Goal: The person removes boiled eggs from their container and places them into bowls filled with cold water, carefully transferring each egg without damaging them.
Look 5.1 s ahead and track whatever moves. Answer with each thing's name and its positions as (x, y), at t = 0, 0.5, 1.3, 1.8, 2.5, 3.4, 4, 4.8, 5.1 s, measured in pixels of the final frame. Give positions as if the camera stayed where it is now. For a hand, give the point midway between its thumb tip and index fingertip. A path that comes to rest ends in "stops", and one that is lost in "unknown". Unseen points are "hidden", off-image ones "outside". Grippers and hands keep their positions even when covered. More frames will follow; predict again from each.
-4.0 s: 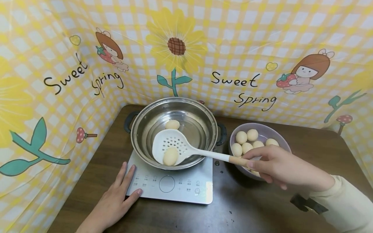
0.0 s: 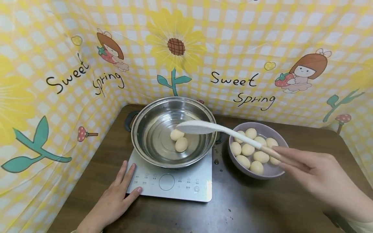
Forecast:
white slotted spoon with wooden handle: (232, 133) (217, 138) (208, 144) (206, 147) (208, 147) (254, 135) (291, 145) (298, 133) (272, 134)
pale boiled egg: (181, 144) (181, 144) (174, 158) (172, 155) (174, 144) (220, 122) (257, 130) (252, 133) (252, 133)
right hand: (268, 157) (252, 156) (248, 159) (243, 160) (244, 158) (301, 157) (332, 172) (334, 164) (314, 163)

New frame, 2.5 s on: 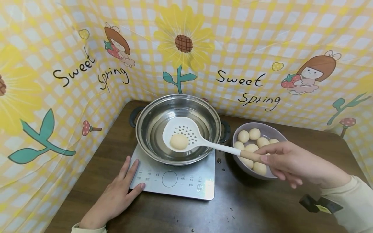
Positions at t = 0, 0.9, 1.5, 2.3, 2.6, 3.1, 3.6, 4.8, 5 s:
white slotted spoon with wooden handle: (213, 146) (260, 135) (296, 147) (304, 135) (278, 135) (231, 137) (217, 146) (210, 149) (211, 147)
pale boiled egg: (179, 141) (225, 122) (262, 130) (257, 133) stops
pale boiled egg: (182, 149) (182, 149) (182, 149) (182, 149) (182, 149) (182, 149) (179, 156) (175, 144) (180, 142)
right hand: (250, 157) (307, 158) (337, 174) (340, 166) (319, 165) (266, 161) (253, 163) (245, 158) (248, 157)

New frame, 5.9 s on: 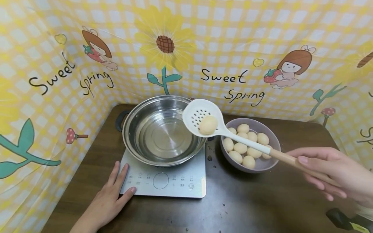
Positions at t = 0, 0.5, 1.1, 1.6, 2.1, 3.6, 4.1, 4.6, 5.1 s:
white slotted spoon with wooden handle: (236, 137) (271, 144) (300, 149) (297, 141) (296, 146) (316, 146) (312, 158) (303, 160) (302, 160)
pale boiled egg: (208, 125) (244, 128) (264, 136) stops
right hand: (284, 158) (319, 170) (333, 177) (332, 173) (333, 177) (341, 185) (318, 184) (306, 185) (301, 195)

